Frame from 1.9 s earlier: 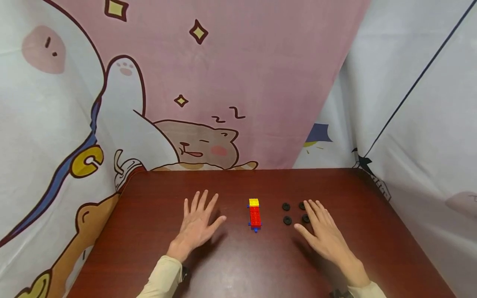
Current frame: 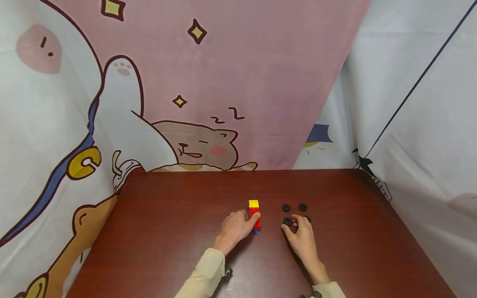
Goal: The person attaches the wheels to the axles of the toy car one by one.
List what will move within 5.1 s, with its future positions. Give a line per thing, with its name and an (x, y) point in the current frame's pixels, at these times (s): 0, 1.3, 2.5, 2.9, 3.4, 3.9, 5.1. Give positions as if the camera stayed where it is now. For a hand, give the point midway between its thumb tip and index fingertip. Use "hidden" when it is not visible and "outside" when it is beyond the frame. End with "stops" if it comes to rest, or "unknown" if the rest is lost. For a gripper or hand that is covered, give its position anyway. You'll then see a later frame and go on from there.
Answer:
red, yellow and blue toy car body: (255, 215) (252, 193) stops
black toy wheel: (288, 222) (263, 196) (257, 197) (258, 200) (258, 201) hidden hidden
left hand: (259, 220) (259, 198) stops
right hand: (292, 222) (268, 195) (262, 199) stops

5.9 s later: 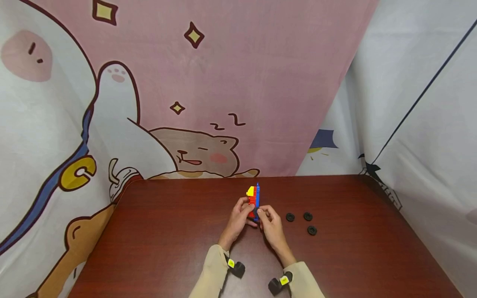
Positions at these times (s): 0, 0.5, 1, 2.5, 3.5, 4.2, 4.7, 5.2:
right hand: (263, 211) (267, 207) (267, 207) (281, 221) (315, 227) (315, 231) (313, 229) (305, 232)

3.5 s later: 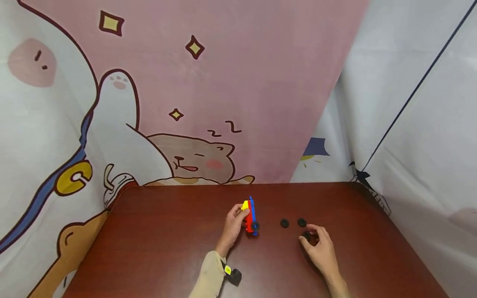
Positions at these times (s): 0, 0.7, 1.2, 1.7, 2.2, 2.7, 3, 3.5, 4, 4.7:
black toy wheel: (306, 236) (305, 236) (304, 233) (299, 236) (267, 228) (261, 210) (263, 211) (265, 210) (262, 210) (258, 211)
right hand: (309, 232) (309, 236) (308, 234) (299, 237) (270, 228) (266, 211) stops

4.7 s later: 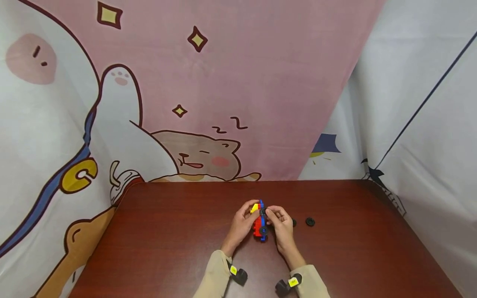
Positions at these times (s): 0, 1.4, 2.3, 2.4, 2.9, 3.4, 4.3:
red, yellow and blue toy car body: (259, 222) (260, 226) (261, 227) (261, 226) (261, 226) (262, 221) (257, 210)
black toy wheel: (264, 232) (266, 237) (266, 237) (266, 237) (265, 237) (264, 232) (263, 217)
black toy wheel: (265, 211) hidden hidden hidden hidden (268, 208) (260, 196)
right hand: (273, 209) (268, 208) (268, 210) (268, 210) (268, 211) (275, 207) (262, 218)

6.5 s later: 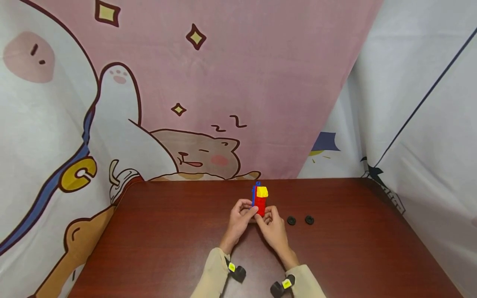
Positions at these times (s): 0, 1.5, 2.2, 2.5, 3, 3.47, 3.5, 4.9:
black toy wheel: (309, 219) (309, 219) (309, 219) (310, 220) (310, 220) (305, 217) (302, 218) (259, 215)
right hand: (265, 215) (273, 219) (316, 218) (313, 220) (315, 219) (309, 218) (306, 218) (263, 215)

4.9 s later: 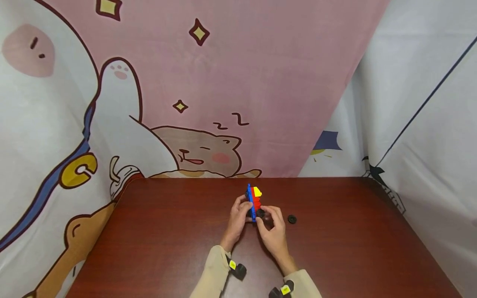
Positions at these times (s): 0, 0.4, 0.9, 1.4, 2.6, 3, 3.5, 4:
left hand: (256, 200) (258, 203) (259, 203) (261, 207) (264, 211) stops
right hand: (264, 214) (262, 215) (260, 215) (261, 215) (267, 208) (269, 208) stops

